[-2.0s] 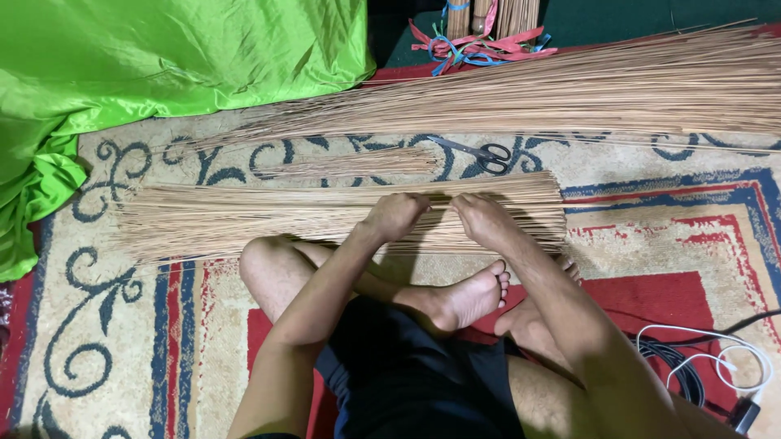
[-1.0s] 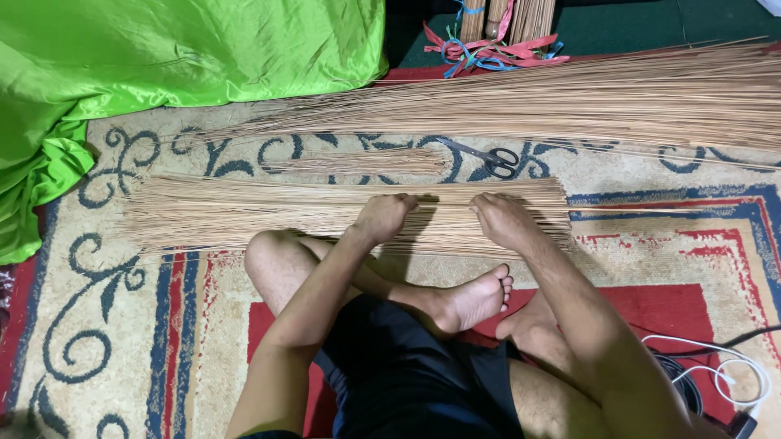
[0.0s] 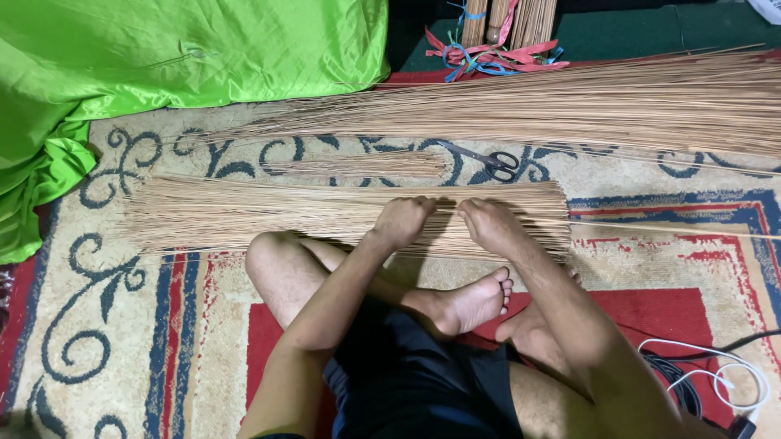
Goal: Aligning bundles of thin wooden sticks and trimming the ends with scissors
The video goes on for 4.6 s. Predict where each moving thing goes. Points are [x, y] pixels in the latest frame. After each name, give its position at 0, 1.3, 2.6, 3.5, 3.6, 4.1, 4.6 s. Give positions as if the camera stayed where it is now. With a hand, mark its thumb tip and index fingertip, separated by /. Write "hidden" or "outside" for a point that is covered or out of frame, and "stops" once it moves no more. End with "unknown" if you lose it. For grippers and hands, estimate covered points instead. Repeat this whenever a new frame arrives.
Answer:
black-handled scissors: [484, 160] [484, 160] [486, 161] [449, 166] [446, 167] [436, 162] [437, 164]
small bunch of thin sticks: [561, 222] [578, 242] [568, 212] [545, 227] [545, 227] [538, 223] [538, 224]
left hand: [422, 216]/[430, 212] [424, 214]/[426, 215] [412, 188]/[416, 178] [406, 183]/[412, 175] [409, 184]/[414, 178] [413, 182]/[420, 174] [414, 185]/[421, 177]
right hand: [465, 217]/[460, 214] [441, 221]/[438, 223] [499, 174]/[505, 164] [459, 186]/[475, 167] [456, 184]/[474, 167] [440, 174]/[459, 161] [439, 181]/[452, 162]

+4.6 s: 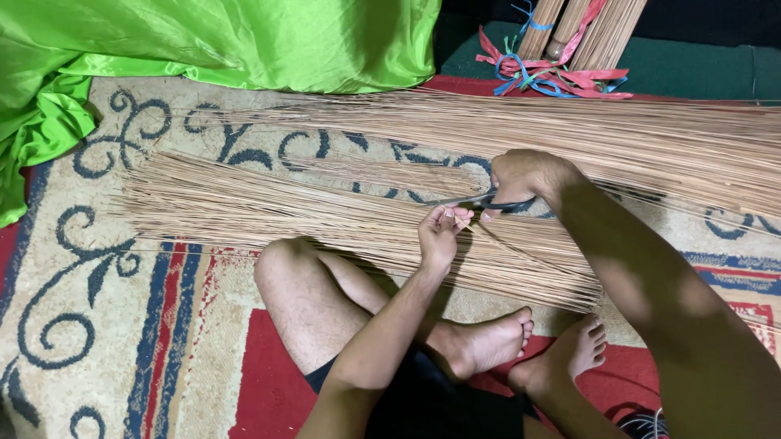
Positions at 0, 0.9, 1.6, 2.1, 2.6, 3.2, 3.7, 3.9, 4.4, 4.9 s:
black-handled scissors: [483, 199] [512, 180] [523, 191] stops
small bunch of thin sticks: [581, 280] [589, 284] [610, 279] [594, 274] [628, 275] [613, 272] [578, 260] [546, 255] [432, 235] [415, 242]
left hand: [448, 211]/[457, 204] [446, 221]/[453, 211] [429, 211]/[436, 202] [383, 201]/[365, 196] [451, 249]/[461, 245] [459, 253]/[467, 241] [416, 238]/[415, 235] [460, 257]/[458, 248] [416, 242]/[421, 238] [412, 247]/[417, 244]
right hand: [486, 221]/[500, 200] [527, 201]/[533, 194] [499, 224]/[492, 225] [497, 240]/[491, 241] [485, 254]/[477, 247] [488, 253]/[481, 248] [520, 254]/[518, 252] [485, 255]/[483, 252] [513, 255]/[510, 251] [521, 258]/[520, 256]

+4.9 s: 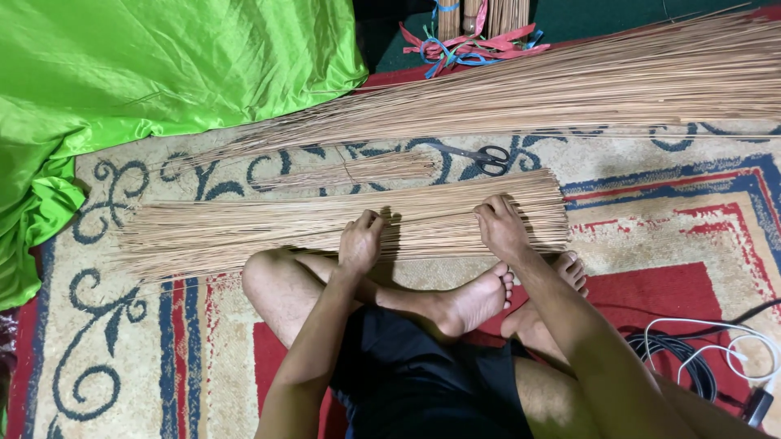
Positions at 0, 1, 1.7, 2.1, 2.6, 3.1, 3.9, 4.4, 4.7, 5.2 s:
small bunch of thin sticks: hidden hidden hidden hidden hidden hidden [427, 140] [440, 188] [436, 194] [391, 201]
left hand: [378, 229]/[382, 226] [384, 230]/[385, 226] [336, 189]/[339, 182] [348, 182]/[347, 181] [376, 175]/[373, 172] [372, 144]/[374, 143] [374, 146]/[377, 143] [364, 205]/[375, 201] [409, 204]/[413, 205] [372, 205]/[376, 204]
right hand: [478, 214]/[477, 213] [477, 218]/[478, 214] [440, 215]/[440, 210] [423, 202]/[423, 195] [436, 173]/[434, 166] [426, 169]/[427, 162] [425, 158]/[426, 147] [458, 198]/[457, 192] [451, 204]/[448, 199] [489, 204]/[487, 202]

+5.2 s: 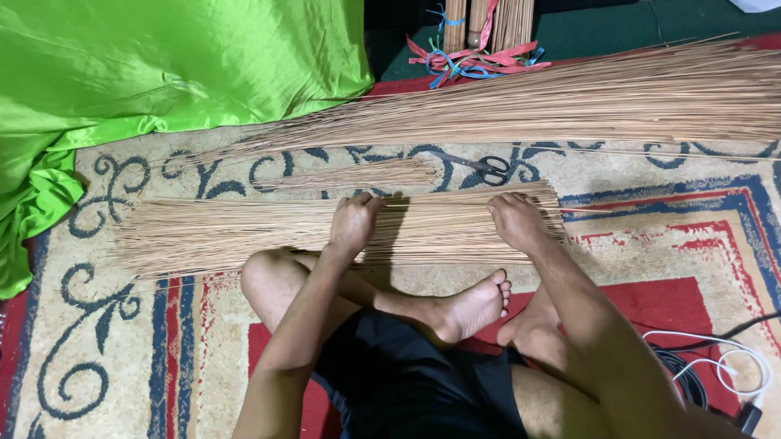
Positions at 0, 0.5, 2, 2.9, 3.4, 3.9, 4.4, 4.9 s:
small bunch of thin sticks: [397, 205] [372, 209] [361, 208] [336, 212] [341, 210] [344, 215] [378, 213] [431, 206]
left hand: [379, 208]/[382, 207] [428, 214]/[431, 214] [428, 210]/[429, 211] [407, 199]/[411, 200] [410, 197]/[409, 203] [414, 206]/[414, 209] [440, 219]/[440, 222] [435, 218]/[439, 216]
right hand: [493, 211]/[491, 209] [484, 215]/[480, 210] [563, 197]/[561, 184] [554, 165]/[558, 157] [548, 170]/[560, 159] [558, 158]/[586, 143] [476, 221]/[470, 220] [464, 216]/[460, 216]

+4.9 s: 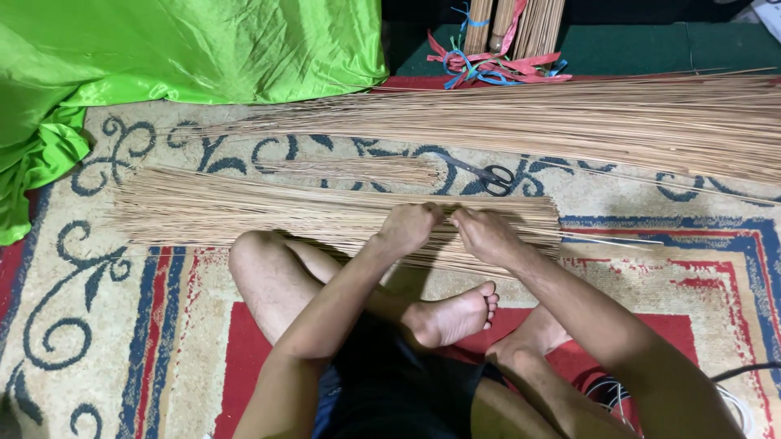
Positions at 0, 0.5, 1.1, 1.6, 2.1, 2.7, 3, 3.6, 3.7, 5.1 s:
black-handled scissors: [478, 173] [478, 173] [478, 173] [478, 173] [478, 173] [478, 173] [478, 173] [483, 173] [486, 167] [421, 165]
small bunch of thin sticks: [427, 212] [464, 218] [517, 220] [550, 237] [564, 241] [557, 239] [561, 238] [547, 224] [542, 219] [526, 252]
left hand: [430, 224]/[435, 223] [406, 226]/[415, 224] [394, 223]/[400, 221] [415, 224]/[423, 221] [416, 227]/[422, 227] [416, 221]/[415, 210] [404, 199]/[406, 185] [405, 190]/[397, 178] [404, 188]/[402, 175] [410, 189]/[415, 185]
right hand: [458, 226]/[455, 226] [485, 229]/[477, 228] [504, 226]/[500, 226] [476, 231]/[474, 231] [475, 235]/[474, 239] [442, 218]/[442, 227] [441, 212]/[439, 224] [499, 190]/[504, 178] [502, 186]/[508, 177] [428, 181]/[448, 169]

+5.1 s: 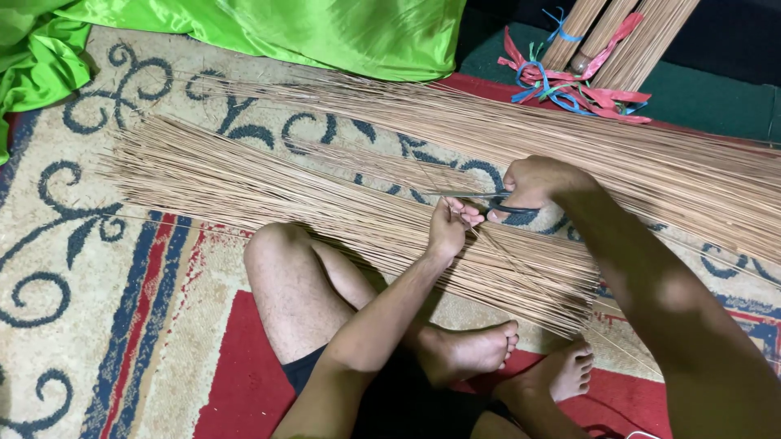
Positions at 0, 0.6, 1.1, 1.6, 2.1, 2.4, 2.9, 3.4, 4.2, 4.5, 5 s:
black-handled scissors: [491, 200] [488, 199] [483, 200] [526, 193] [535, 204] [543, 205] stops
small bunch of thin sticks: [567, 307] [567, 308] [566, 305] [575, 297] [586, 301] [587, 303] [605, 295] [613, 301] [578, 287] [528, 261] [476, 250]
left hand: [454, 207]/[461, 205] [455, 209]/[462, 207] [453, 215]/[459, 212] [443, 212]/[448, 209] [450, 216]/[455, 213] [449, 217]/[455, 214] [411, 192]/[415, 189] [439, 237]/[465, 200] [471, 258]/[474, 256] [441, 245]/[447, 246] [481, 262]/[484, 261]
right hand: [495, 219]/[516, 209] [496, 218]/[509, 204] [495, 219]/[499, 201] [542, 213]/[544, 205] [563, 222]/[563, 216] [571, 222]/[566, 220] [510, 251]/[505, 257] [496, 259]/[489, 257] [511, 272]/[506, 266] [533, 273]/[528, 268] [496, 267]/[498, 266]

